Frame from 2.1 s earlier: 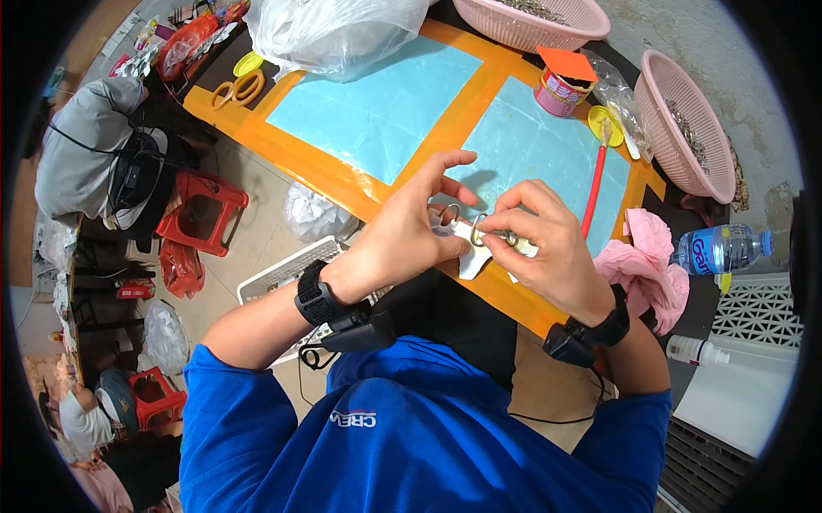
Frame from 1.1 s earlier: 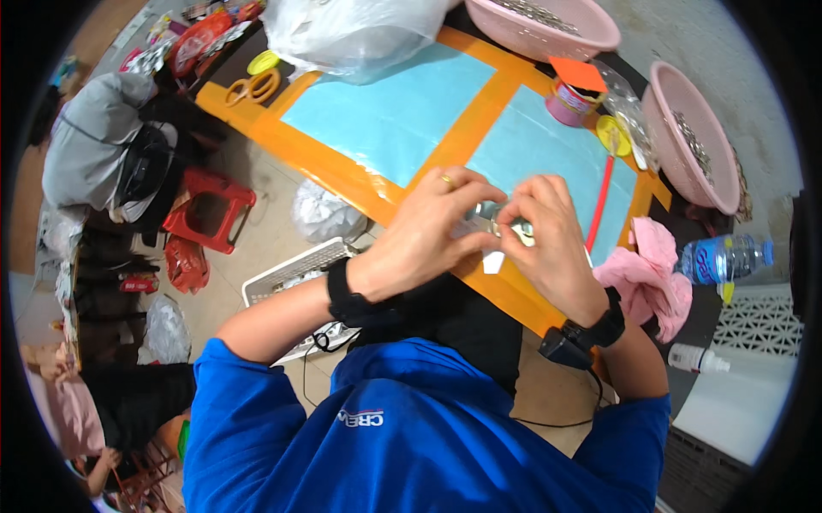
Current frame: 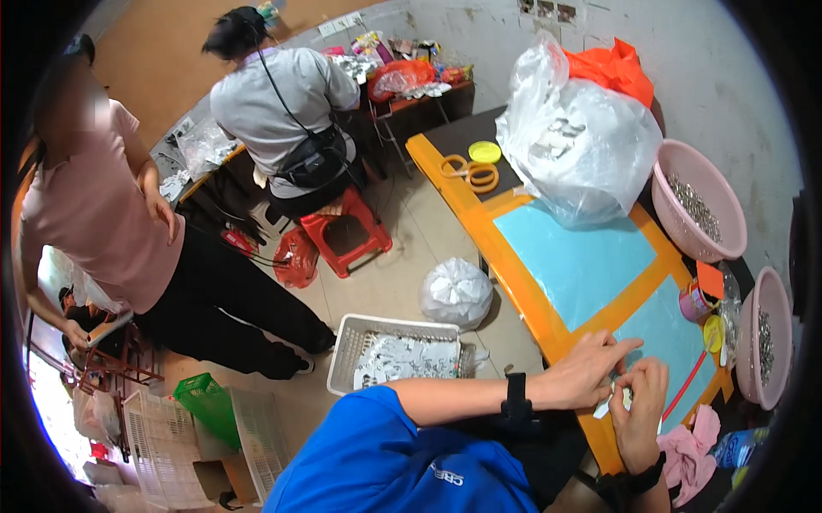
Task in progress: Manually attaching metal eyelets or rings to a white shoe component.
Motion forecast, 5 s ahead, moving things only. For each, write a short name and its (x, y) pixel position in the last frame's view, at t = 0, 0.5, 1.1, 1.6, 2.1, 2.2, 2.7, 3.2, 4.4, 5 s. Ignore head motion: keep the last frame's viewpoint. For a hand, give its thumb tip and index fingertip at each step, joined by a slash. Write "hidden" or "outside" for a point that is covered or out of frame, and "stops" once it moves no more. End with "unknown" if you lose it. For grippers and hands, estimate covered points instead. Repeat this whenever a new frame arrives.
right hand: (620, 394)/(627, 386) (615, 395)/(624, 388) (620, 388)/(628, 368) (617, 392)/(620, 382) (616, 402)/(621, 391) (624, 395)/(634, 382) (624, 388)/(635, 368) (621, 394)/(631, 377) (626, 396)/(632, 390) (617, 401)/(626, 382)

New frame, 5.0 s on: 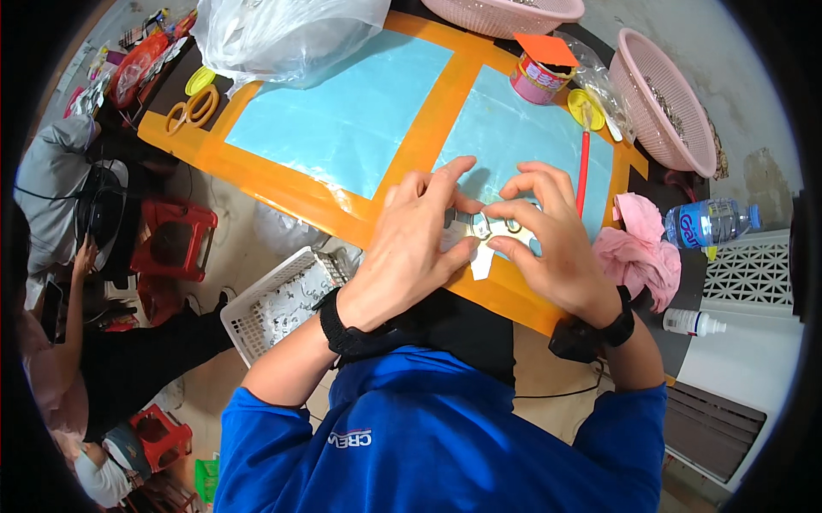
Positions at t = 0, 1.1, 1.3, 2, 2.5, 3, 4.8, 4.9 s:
right hand: (498, 242)/(493, 217) (495, 244)/(499, 238) (499, 244)/(501, 237) (495, 222)/(477, 205) (490, 224)/(474, 210) (501, 244)/(494, 236) (512, 252)/(502, 234) (512, 253)/(502, 235)

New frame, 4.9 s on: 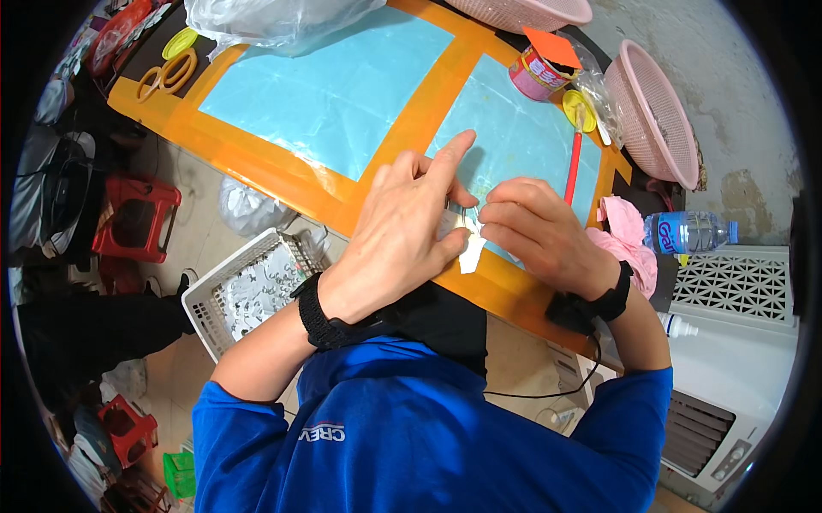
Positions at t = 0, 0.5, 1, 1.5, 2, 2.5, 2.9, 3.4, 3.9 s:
left hand: (455, 234)/(476, 134) (451, 234)/(476, 135) (448, 232)/(469, 133) (449, 236)/(471, 136) (454, 238)/(482, 169) (453, 237)/(476, 161) (454, 239)/(481, 164) (456, 239)/(483, 210) (454, 228)/(475, 214)
right hand: (499, 247)/(491, 228) (507, 255)/(492, 238) (477, 238)/(482, 220) (474, 232)/(483, 232) (483, 239)/(493, 234) (478, 234)/(487, 222) (481, 236)/(490, 234) (478, 245)/(484, 237) (501, 244)/(503, 223)

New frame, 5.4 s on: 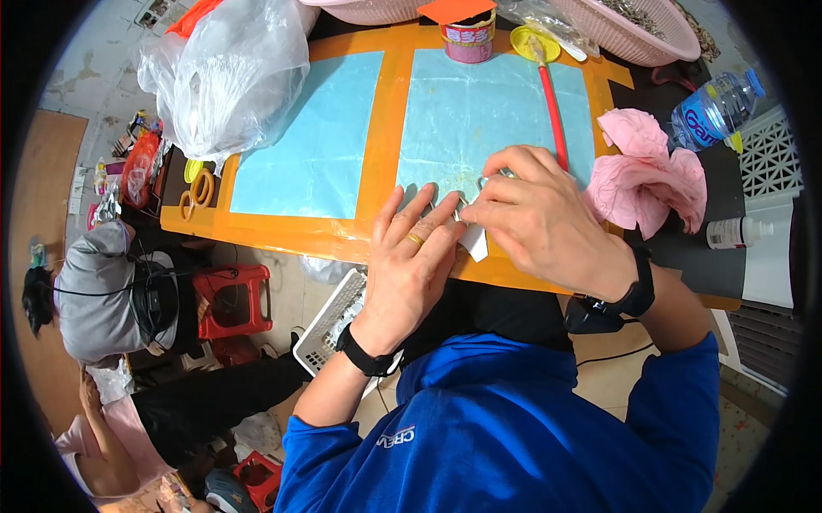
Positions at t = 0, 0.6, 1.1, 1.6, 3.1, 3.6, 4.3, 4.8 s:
left hand: (449, 241)/(459, 224) (448, 225)/(465, 202) (446, 222)/(452, 211) (442, 245)/(450, 225) (441, 247)/(457, 221) (443, 244)/(457, 222) (460, 231)/(459, 209) (447, 244)/(459, 219)

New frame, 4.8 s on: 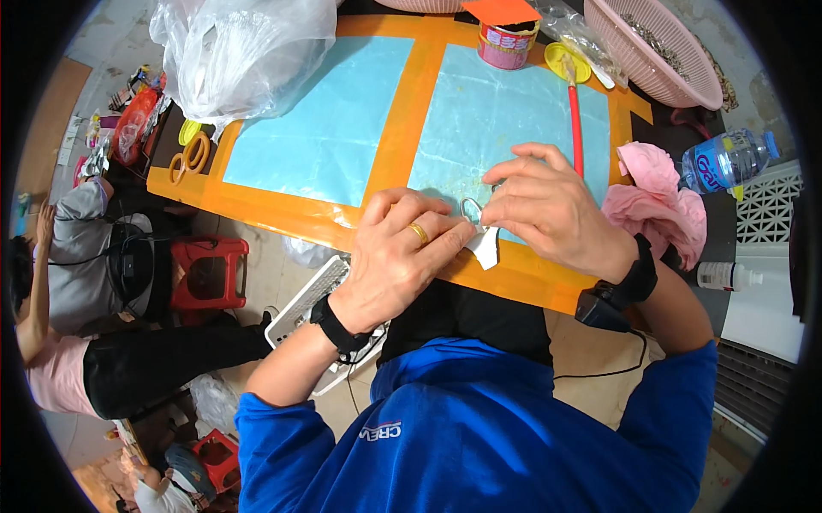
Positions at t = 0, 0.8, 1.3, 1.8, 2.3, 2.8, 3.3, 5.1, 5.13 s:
white shoe component: (484, 240) (484, 242) (483, 241) (482, 241) (484, 243) (489, 238) (498, 228) (479, 237) (480, 237)
left hand: (450, 247)/(468, 224) (447, 263)/(469, 238) (447, 268)/(461, 245) (440, 267)/(459, 241) (434, 276)/(471, 241) (464, 286)/(481, 250) (474, 283)/(486, 247) (451, 299)/(465, 277) (446, 297)/(456, 273)
right hand: (498, 223)/(492, 217) (516, 247)/(510, 235) (526, 249)/(504, 231) (525, 250)/(501, 229) (520, 252)/(506, 236) (530, 251)/(507, 246) (577, 209)/(553, 183) (530, 256)/(486, 226) (530, 256)/(486, 227)

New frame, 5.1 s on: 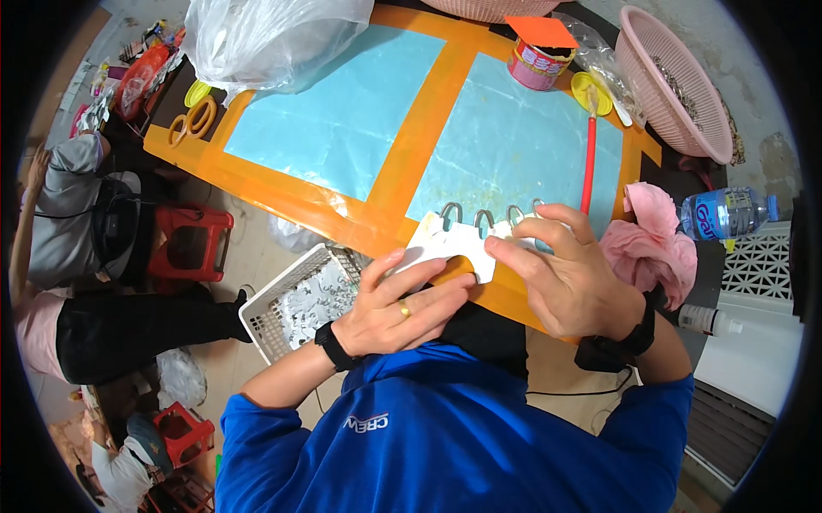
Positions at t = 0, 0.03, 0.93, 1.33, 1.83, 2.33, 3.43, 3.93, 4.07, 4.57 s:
white shoe component: (480, 250) (481, 250) (473, 247) (486, 241) (489, 248) (491, 253) (490, 263) (498, 252) stops
oval metal ring: (515, 217) (515, 217) (516, 223) (514, 219) (507, 224) (515, 233) (518, 236) (522, 227) stops
left hand: (441, 306)/(460, 287) (436, 303)/(452, 282) (420, 252)/(424, 215) (421, 232)/(438, 194) (484, 234)/(489, 191) (496, 239)/(504, 203) (517, 261)/(538, 241) (514, 261)/(533, 246) (512, 261)/(532, 246) (508, 257)/(531, 235)
right hand: (527, 276)/(491, 241) (527, 276)/(491, 242) (535, 262)/(506, 237) (543, 229)/(525, 193) (532, 246)/(524, 197) (538, 255)/(537, 210) (545, 258)/(546, 233) (542, 264)/(544, 240) (541, 264)/(544, 242) (539, 262)/(542, 246)

